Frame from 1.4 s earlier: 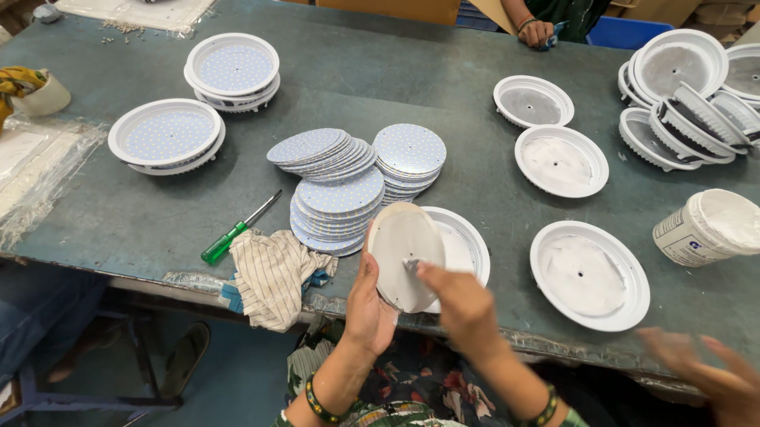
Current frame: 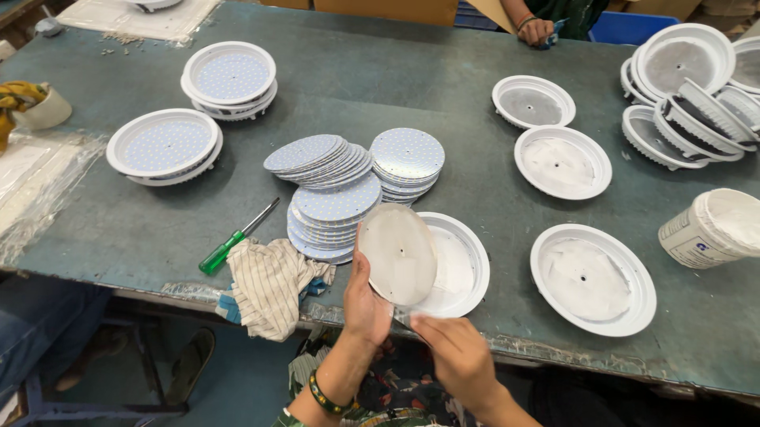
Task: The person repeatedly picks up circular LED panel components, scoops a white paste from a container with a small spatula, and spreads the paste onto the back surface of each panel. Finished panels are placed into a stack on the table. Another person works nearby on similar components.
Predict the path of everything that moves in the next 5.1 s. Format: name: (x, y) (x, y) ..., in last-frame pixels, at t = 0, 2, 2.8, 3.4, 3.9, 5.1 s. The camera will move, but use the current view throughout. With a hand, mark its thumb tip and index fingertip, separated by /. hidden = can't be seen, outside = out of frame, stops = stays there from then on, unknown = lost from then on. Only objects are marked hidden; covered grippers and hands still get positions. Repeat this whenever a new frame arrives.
small metal spatula: (406, 318) outside (748, 214) outside hidden (370, 288)
round LED panel: (399, 254) hidden hidden (138, 150) stops
white round lamp housing: (591, 279) (591, 279) (591, 279) (506, 279) (415, 287) (415, 287)
round LED panel: (302, 152) (302, 152) (302, 152) (302, 152) (295, 164) (393, 287)
left hand: (359, 250)/(368, 221) (314, 206)/(303, 174) (530, 268)/(516, 254) (452, 277)/(446, 262) (327, 174)/(292, 148) (346, 282)/(375, 268)
right hand: (437, 330)/(421, 314) outside (744, 208)/(745, 203) (753, 200)/(757, 196) unknown

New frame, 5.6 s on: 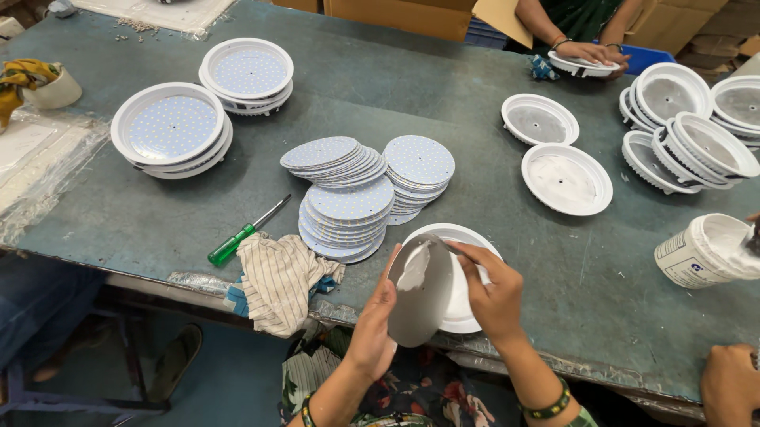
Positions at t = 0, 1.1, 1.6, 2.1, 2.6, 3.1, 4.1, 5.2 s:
small metal spatula: (439, 243) (438, 279) (433, 302) (435, 246) (435, 289) (436, 285) (404, 276) (408, 325)
round LED panel: (419, 291) (412, 293) (408, 274) (423, 276) (415, 272) (407, 272) (407, 276) (407, 281)
left hand: (385, 279)/(399, 249) (372, 274)/(390, 246) (379, 273)/(381, 241) (390, 271)/(396, 240) (384, 268)/(390, 237) (380, 267)/(384, 236) (381, 269)/(385, 237) (380, 262)/(387, 235)
right hand: (459, 260)/(453, 243) (458, 294)/(443, 286) (446, 318)/(440, 302) (453, 259)/(443, 247) (449, 304)/(442, 288) (447, 298)/(439, 283) (423, 281)/(416, 267) (432, 340)/(418, 327)

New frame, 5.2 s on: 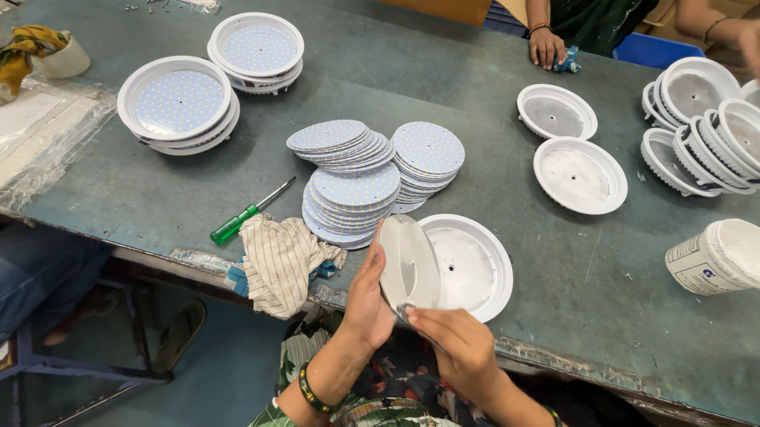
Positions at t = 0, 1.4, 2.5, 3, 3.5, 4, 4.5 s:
small metal spatula: (406, 312) (415, 301) (561, 308) (587, 307) (559, 289) (561, 295) (555, 295)
white round lamp housing: (460, 267) (460, 267) (460, 267) (465, 270) (391, 256) (191, 180) (185, 153)
round LED panel: (408, 268) (404, 257) (497, 240) (463, 271) (391, 257) (192, 182) (186, 155)
left hand: (382, 249)/(390, 221) (372, 244)/(380, 215) (484, 276)/(496, 241) (450, 342)/(469, 314) (349, 314)/(362, 302) (208, 227)/(218, 214) (207, 193)/(215, 185)
right hand: (430, 328)/(416, 314) (437, 311)/(427, 296) (560, 313)/(563, 302) (598, 313)/(598, 301) (570, 294)/(569, 288) (571, 289)/(566, 283) (566, 285)/(560, 277)

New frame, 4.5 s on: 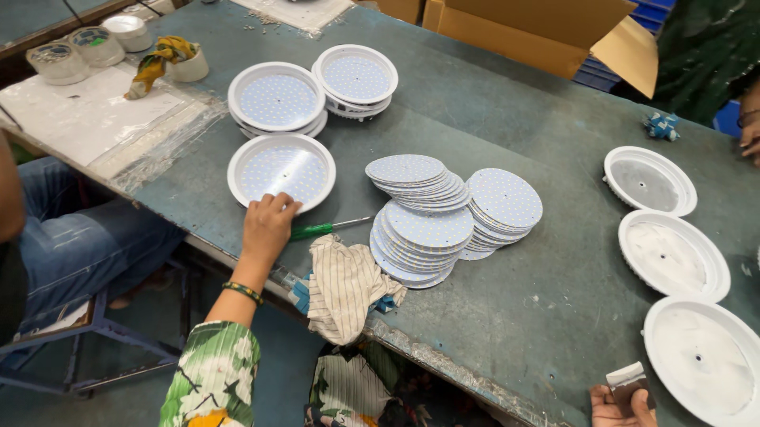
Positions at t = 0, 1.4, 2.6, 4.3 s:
small metal spatula: (629, 389) outside outside outside
white round lamp housing: (281, 173) (264, 146) stops
round LED panel: (283, 176) (264, 149) stops
white round lamp housing: (703, 359) (720, 362) (501, 297) (501, 297)
round LED panel: (404, 167) (404, 167) (418, 173) (375, 185)
left hand: (290, 211)/(299, 205) (656, 360)/(660, 359) (418, 207)/(406, 179) (347, 175)/(348, 172)
right hand: (646, 382)/(638, 369) outside outside outside

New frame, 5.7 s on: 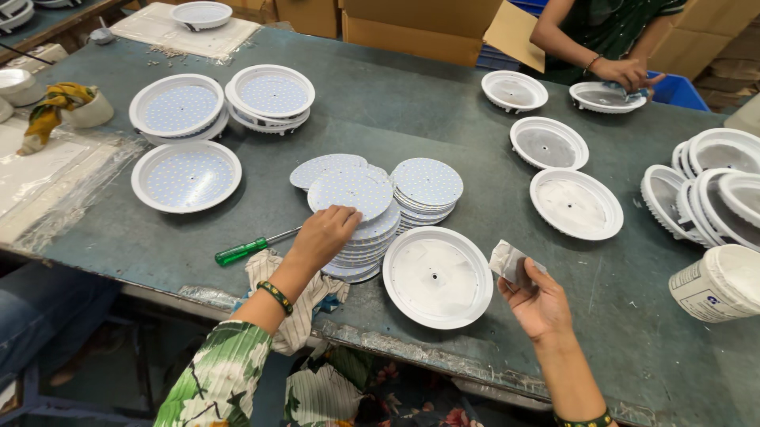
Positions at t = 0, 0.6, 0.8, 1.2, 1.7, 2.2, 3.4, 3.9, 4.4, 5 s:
small metal spatula: (513, 266) (511, 273) (508, 275) (500, 269) (491, 268) (403, 333) (485, 279) (484, 265) (496, 265) (503, 264)
round LED panel: (350, 192) (363, 183) (363, 164) (310, 178) (442, 301) (433, 310) (447, 295) (457, 281) (470, 279) (463, 269)
round LED panel: (350, 196) (360, 211) (345, 203) stops
striped cloth rag: (297, 302) (297, 302) (297, 302) (297, 302) (297, 302) (297, 302) (297, 302) (312, 292) (347, 312) (401, 333)
left hand: (347, 225)/(354, 215) (357, 198)/(349, 195) (346, 163)/(338, 158) (264, 176)/(273, 174) (395, 285)/(417, 271) (385, 294)/(406, 270) (389, 285)/(427, 284) (359, 310)/(339, 266) (359, 314)/(369, 298) (357, 287)/(380, 285)
right hand: (531, 263)/(527, 262) (530, 270)/(523, 268) (527, 271)/(522, 269) (520, 267)/(511, 264) (508, 286)/(510, 266) (417, 358)/(404, 336) (499, 280)/(490, 271) (498, 264)/(489, 257) (512, 262)/(501, 254) (519, 263)/(512, 257)

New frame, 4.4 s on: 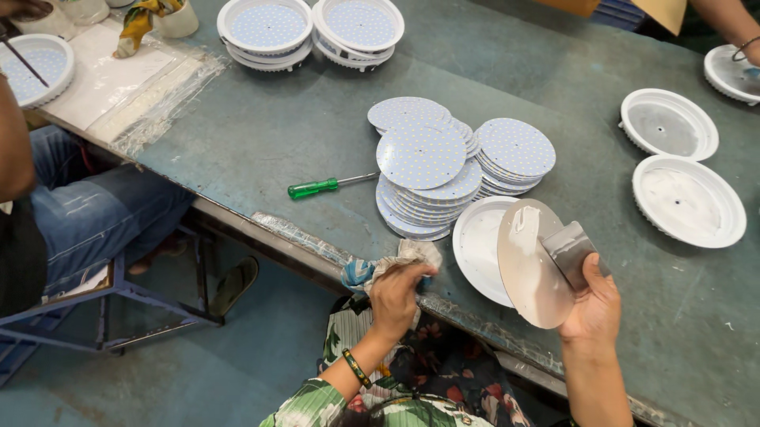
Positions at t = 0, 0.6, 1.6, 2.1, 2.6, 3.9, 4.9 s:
small metal spatula: (574, 255) (586, 257) (576, 264) (613, 270) (606, 262) (589, 273) (505, 273)
round LED panel: (538, 263) (536, 253) (526, 260) (564, 266) (558, 258) (541, 277) (497, 290)
striped cloth rag: (394, 268) (457, 304) (472, 340) (330, 209) (347, 230) stops
left hand: (412, 275)/(427, 262) (415, 247)/(439, 251) (470, 277)/(463, 280) (282, 199)/(291, 195) (403, 307)/(367, 253) (392, 214)/(416, 200) (471, 285)/(489, 248)
right hand: (595, 256)/(583, 244) (608, 260)/(599, 252) (590, 273)/(589, 262) (633, 275)/(625, 267) (626, 267)/(619, 258) (614, 281)/(602, 273) (516, 299)/(515, 279)

